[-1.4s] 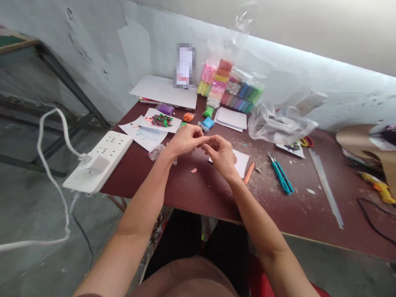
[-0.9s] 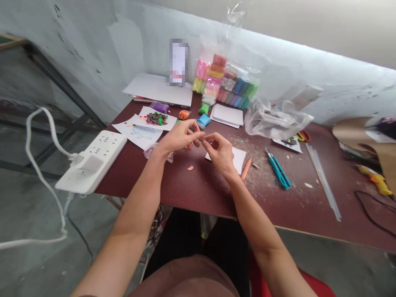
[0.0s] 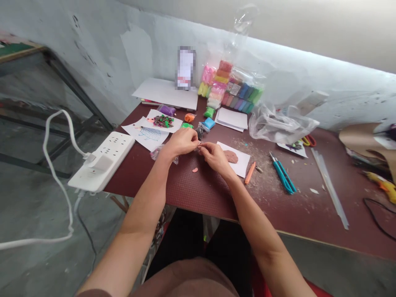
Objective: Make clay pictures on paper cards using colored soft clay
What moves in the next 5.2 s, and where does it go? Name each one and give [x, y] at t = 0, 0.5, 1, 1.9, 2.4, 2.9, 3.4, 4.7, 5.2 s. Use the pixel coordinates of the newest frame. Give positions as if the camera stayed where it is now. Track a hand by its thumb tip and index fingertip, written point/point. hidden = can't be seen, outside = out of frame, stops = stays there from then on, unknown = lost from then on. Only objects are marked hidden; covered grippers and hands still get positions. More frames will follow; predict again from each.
pink clay in plastic wrapper: hidden hidden hidden [172, 155] [196, 140] [200, 133] [203, 134] [208, 136] [207, 138]
left hand: [196, 143]/[195, 147] [200, 143]/[198, 148] [201, 144]/[199, 148] [184, 117]/[187, 121] [201, 133]/[197, 138] [206, 133]/[205, 126] [208, 129]/[203, 126] [212, 132]/[204, 136] [210, 136]/[207, 137]
right hand: [200, 147]/[195, 149] [204, 148]/[198, 152] [205, 148]/[200, 148] [175, 152]/[177, 158] [198, 138]/[200, 143] [205, 136]/[211, 138] [207, 133]/[211, 144] [213, 136]/[222, 140] [209, 138]/[210, 139]

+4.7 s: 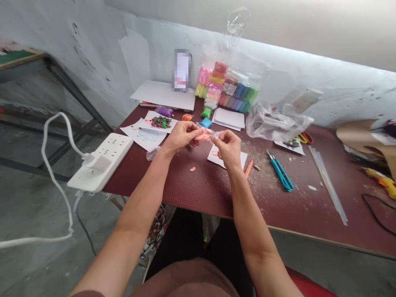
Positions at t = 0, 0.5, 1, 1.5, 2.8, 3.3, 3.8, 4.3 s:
pink clay in plastic wrapper: [205, 135] [204, 137] [207, 138] [206, 141] [199, 132] [199, 131] [193, 136] [186, 149]
left hand: [208, 130]/[200, 135] [207, 135]/[204, 136] [211, 135]/[206, 134] [203, 140]/[206, 140] [216, 136]/[206, 136] [215, 134]/[203, 135] [204, 141]/[200, 138] [188, 147]/[188, 144]
right hand: [210, 134]/[219, 138] [206, 136]/[207, 138] [207, 136]/[210, 140] [202, 140]/[202, 139] [204, 138]/[203, 140] [206, 139]/[205, 139] [220, 130]/[218, 134] [217, 138]/[217, 139]

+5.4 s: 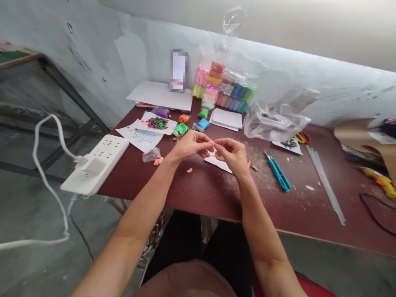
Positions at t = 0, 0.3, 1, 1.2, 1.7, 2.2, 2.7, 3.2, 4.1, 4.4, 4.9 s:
left hand: [220, 145]/[214, 146] [217, 144]/[214, 145] [217, 145]/[214, 143] [219, 147]/[216, 147] [219, 142]/[215, 142] [220, 142]/[215, 141] [219, 145]/[210, 141] [218, 146]/[211, 144] [211, 147]/[213, 150] [211, 146]/[211, 148] [218, 148]/[214, 151]
right hand: [211, 144]/[212, 143] [211, 146]/[212, 145] [213, 145]/[216, 147] [214, 145]/[216, 148] [212, 142]/[214, 144] [212, 142]/[214, 147] [213, 144]/[213, 145] [212, 146]/[210, 148] [213, 147]/[213, 149] [213, 143]/[214, 145] [207, 148]/[211, 155]

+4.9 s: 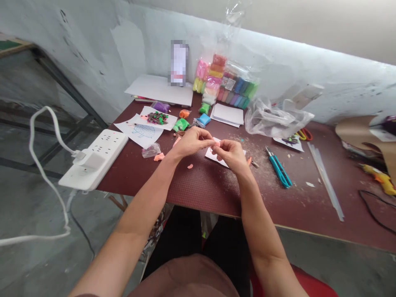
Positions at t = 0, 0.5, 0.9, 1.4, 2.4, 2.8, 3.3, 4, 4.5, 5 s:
left hand: [220, 144]/[215, 147] [219, 144]/[215, 148] [219, 146]/[218, 148] [218, 146]/[215, 147] [219, 145]/[217, 147] [219, 141]/[215, 141] [214, 137]/[214, 138] [215, 141]/[214, 143] [216, 142]/[215, 144] [220, 146]/[215, 145]
right hand: [209, 144]/[212, 151] [208, 148]/[212, 152] [207, 147]/[210, 153] [206, 148]/[209, 153] [214, 142]/[218, 149] [217, 138]/[218, 145] [222, 142]/[216, 140] [217, 150]/[210, 147] [219, 149]/[212, 144] [216, 148]/[213, 146]

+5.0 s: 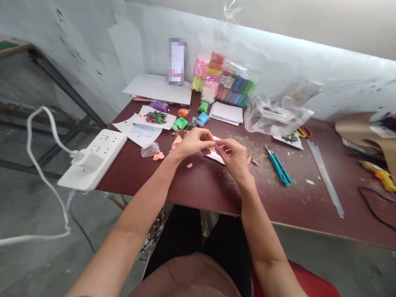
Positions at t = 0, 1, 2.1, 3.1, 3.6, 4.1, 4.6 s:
left hand: [220, 144]/[214, 144] [221, 146]/[214, 141] [208, 144]/[209, 141] [212, 147]/[213, 148] [212, 147]/[213, 149] [214, 148]/[213, 152] [212, 149]/[214, 153]

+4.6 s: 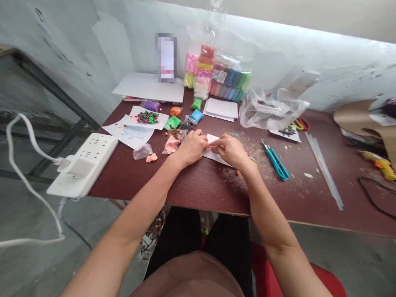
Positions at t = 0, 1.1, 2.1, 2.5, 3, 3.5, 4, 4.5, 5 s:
right hand: [216, 146]/[208, 146] [215, 155]/[207, 154] [211, 149]/[205, 152] stops

